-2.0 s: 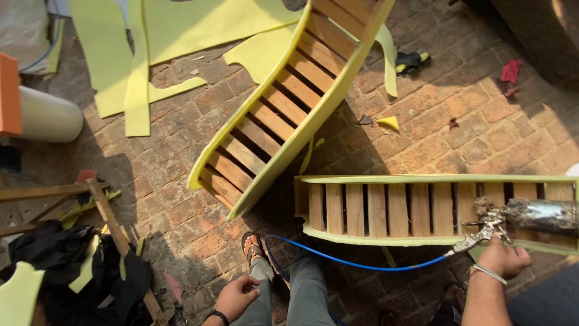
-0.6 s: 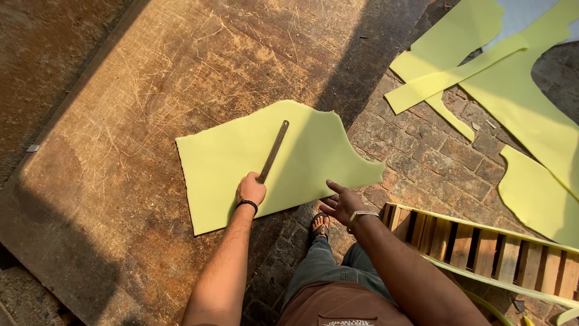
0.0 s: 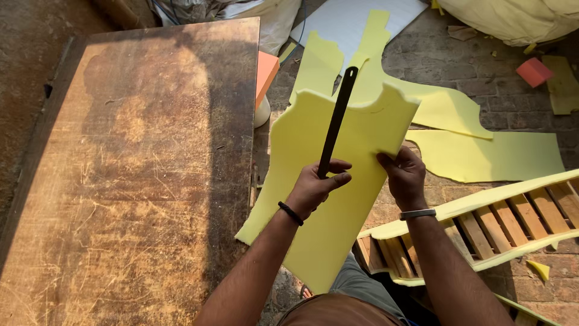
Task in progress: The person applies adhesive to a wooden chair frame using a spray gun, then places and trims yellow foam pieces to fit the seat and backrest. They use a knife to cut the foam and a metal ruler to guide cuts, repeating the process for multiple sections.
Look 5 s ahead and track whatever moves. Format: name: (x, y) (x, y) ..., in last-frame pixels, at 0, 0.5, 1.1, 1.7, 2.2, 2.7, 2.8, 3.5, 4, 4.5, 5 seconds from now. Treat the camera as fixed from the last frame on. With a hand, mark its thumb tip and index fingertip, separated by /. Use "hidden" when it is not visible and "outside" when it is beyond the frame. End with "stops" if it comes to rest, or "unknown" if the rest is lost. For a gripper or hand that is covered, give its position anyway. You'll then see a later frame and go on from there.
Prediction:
long flat metal blade: (337, 123) outside outside outside outside outside outside outside outside outside outside
large yellow foam sheet: (327, 181) (483, 97) (530, 46) outside outside outside outside outside outside outside outside
left hand: (345, 178)/(345, 170) (490, 66)/(486, 53) (547, 85)/outside outside outside outside outside outside outside outside outside
right hand: (381, 158)/(380, 150) (494, 116)/(498, 111) (493, 145)/(501, 145) (523, 153)/(537, 162) (514, 194)/(506, 199) (572, 202)/outside (559, 197)/(578, 204) (489, 180)/(494, 184) (525, 189)/(528, 198) (521, 192)/(525, 194) (527, 191)/(530, 197)

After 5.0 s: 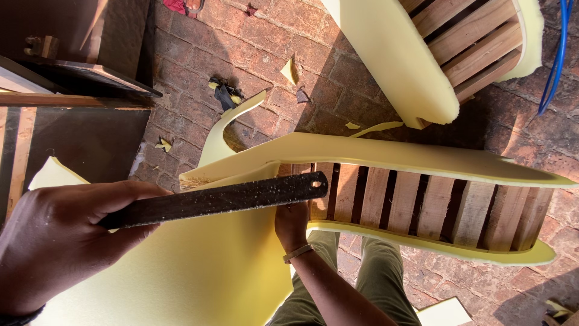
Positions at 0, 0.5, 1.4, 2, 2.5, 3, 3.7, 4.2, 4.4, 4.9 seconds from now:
long flat metal blade: (215, 201) (210, 207) (208, 183) (198, 184) (259, 197) (238, 195) (158, 186) (198, 172) (209, 178) (274, 177)
large yellow foam sheet: (185, 267) (193, 260) (190, 269) (202, 288) (226, 252) (219, 306) (145, 306) (123, 308) (123, 308) (204, 274)
left hand: (160, 223)/(166, 201) (157, 226)/(158, 205) (168, 210)/(162, 191) (134, 206)/(141, 190) (224, 227)/(213, 209) (219, 238)/(209, 230) (171, 213)/(196, 215) (200, 176)/(231, 181) (216, 176)/(250, 190) (256, 200)/(255, 182)
right hand: (275, 193)/(274, 183) (271, 192)/(274, 174) (209, 261)/(239, 207) (256, 295)/(273, 240) (266, 236)/(252, 240) (246, 265)/(272, 224) (208, 217)/(227, 172) (203, 243)/(221, 210) (234, 256)/(228, 222) (292, 251)/(310, 222)

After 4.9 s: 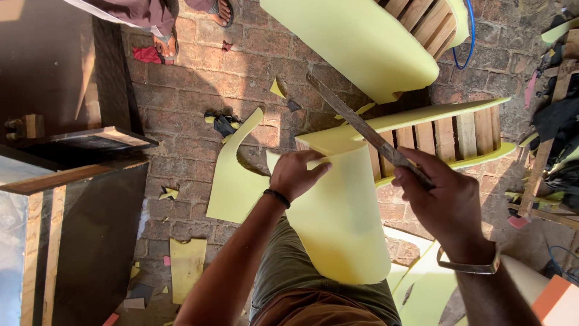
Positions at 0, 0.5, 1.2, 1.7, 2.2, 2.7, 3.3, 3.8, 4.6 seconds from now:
long flat metal blade: (366, 131) (364, 151) (342, 147) (357, 164) (366, 200) (368, 212) (390, 233) (405, 241) (458, 202)
large yellow foam sheet: (337, 216) (334, 210) (327, 212) (328, 212) (318, 216) (317, 210) (342, 241) (345, 319) (443, 62)
left hand: (328, 167)/(320, 154) (330, 158)/(321, 158) (325, 153)/(315, 155) (321, 149)/(311, 151) (307, 154)/(299, 154) (302, 165)/(292, 163) (301, 185)/(288, 184) (414, 256)/(406, 247) (368, 75)/(354, 69)
right hand: (399, 174)/(405, 151) (390, 168)/(394, 156) (363, 158)/(363, 156) (382, 185)/(381, 182) (383, 210)/(382, 208) (383, 213)/(387, 219) (404, 234)/(402, 233) (422, 248)/(422, 234) (426, 239)/(416, 235)

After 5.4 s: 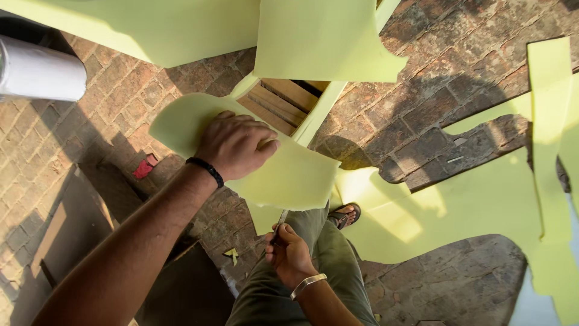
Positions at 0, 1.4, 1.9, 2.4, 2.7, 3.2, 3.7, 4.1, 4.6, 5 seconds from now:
long flat metal blade: (281, 220) (273, 169) (271, 185) (259, 215) (290, 105) (284, 113) (285, 116) (305, 182) (326, 251) (485, 285)
small yellow foam offcut: hidden hidden hidden hidden hidden hidden hidden (351, 164) (333, 215) (353, 195)
left hand: (271, 144)/(266, 141) (284, 100)/(281, 101) (298, 165)/(303, 149) (301, 176)/(305, 166) (297, 177)/(295, 170) (304, 172)/(300, 170) (306, 176)/(301, 176) (314, 190)/(311, 190) (306, 217)/(300, 205) (296, 207)/(299, 198)
right hand: (283, 227)/(276, 230) (272, 194)/(260, 192) (270, 201)/(263, 199) (261, 222)/(252, 228) (255, 218)/(245, 224) (233, 234)/(222, 237) (249, 249)/(229, 242) (245, 231)/(233, 227) (301, 257)/(297, 253) outside/(427, 319)

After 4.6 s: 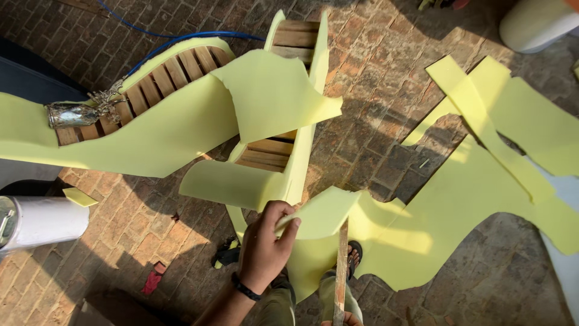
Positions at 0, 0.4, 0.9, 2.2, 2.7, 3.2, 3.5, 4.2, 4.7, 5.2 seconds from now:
long flat metal blade: (341, 270) (498, 271) (384, 125) outside outside outside outside outside outside outside
large yellow foam sheet: (271, 93) (271, 93) (264, 144) outside outside outside outside outside stops
small yellow foam offcut: (321, 214) (338, 205) (285, 141) outside outside outside outside outside stops
left hand: (298, 217)/(291, 209) (293, 218)/(295, 212) (288, 180)/(289, 176) outside outside outside outside outside outside outside
right hand: (319, 280)/(315, 279) (457, 314)/(452, 309) (409, 202)/(404, 203) outside outside outside outside outside outside outside

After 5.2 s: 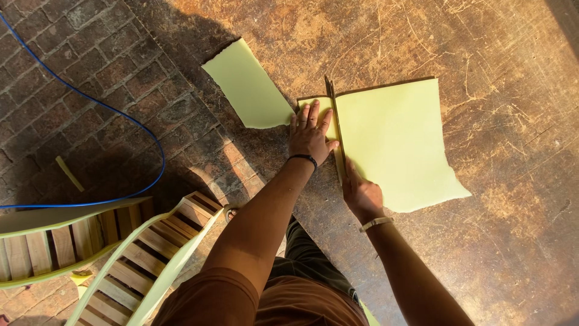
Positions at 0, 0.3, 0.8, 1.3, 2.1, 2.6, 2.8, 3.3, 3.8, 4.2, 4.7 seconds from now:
long flat metal blade: (337, 129) (353, 206) (392, 154) (361, 159) (361, 159) hidden hidden hidden hidden hidden hidden
curved slatted wooden chair frame: (134, 276) (134, 276) (134, 276) (134, 276) (134, 276) (98, 291) (113, 291) (121, 294) (142, 276) (175, 256) (197, 269)
small yellow foam offcut: (246, 86) (246, 86) (246, 86) (224, 107) (197, 174) (230, 170) (193, 174) stops
narrow tapered yellow foam scrap: hidden hidden (310, 157) (292, 152) (306, 181) (314, 195) (282, 190) (282, 190) hidden hidden hidden
left hand: (336, 142)/(330, 109) (335, 143)/(328, 107) (304, 164)/(307, 145) (257, 137)/(254, 128) (224, 222)/(219, 211) (185, 214)/(183, 216) (179, 206)/(170, 211) (184, 209)/(180, 219) (127, 255)/(133, 257) (102, 302)/(111, 294) (128, 325)/(135, 322)
right hand: (346, 175)/(346, 160) (360, 259)/(364, 240) (392, 190)/(398, 179) (303, 189)/(313, 169) (266, 168)/(270, 161) (299, 170)/(322, 155) (297, 186)/(312, 173) (289, 201)/(296, 193) (238, 194)/(248, 173) (195, 236)/(206, 202) (190, 313)/(181, 275)

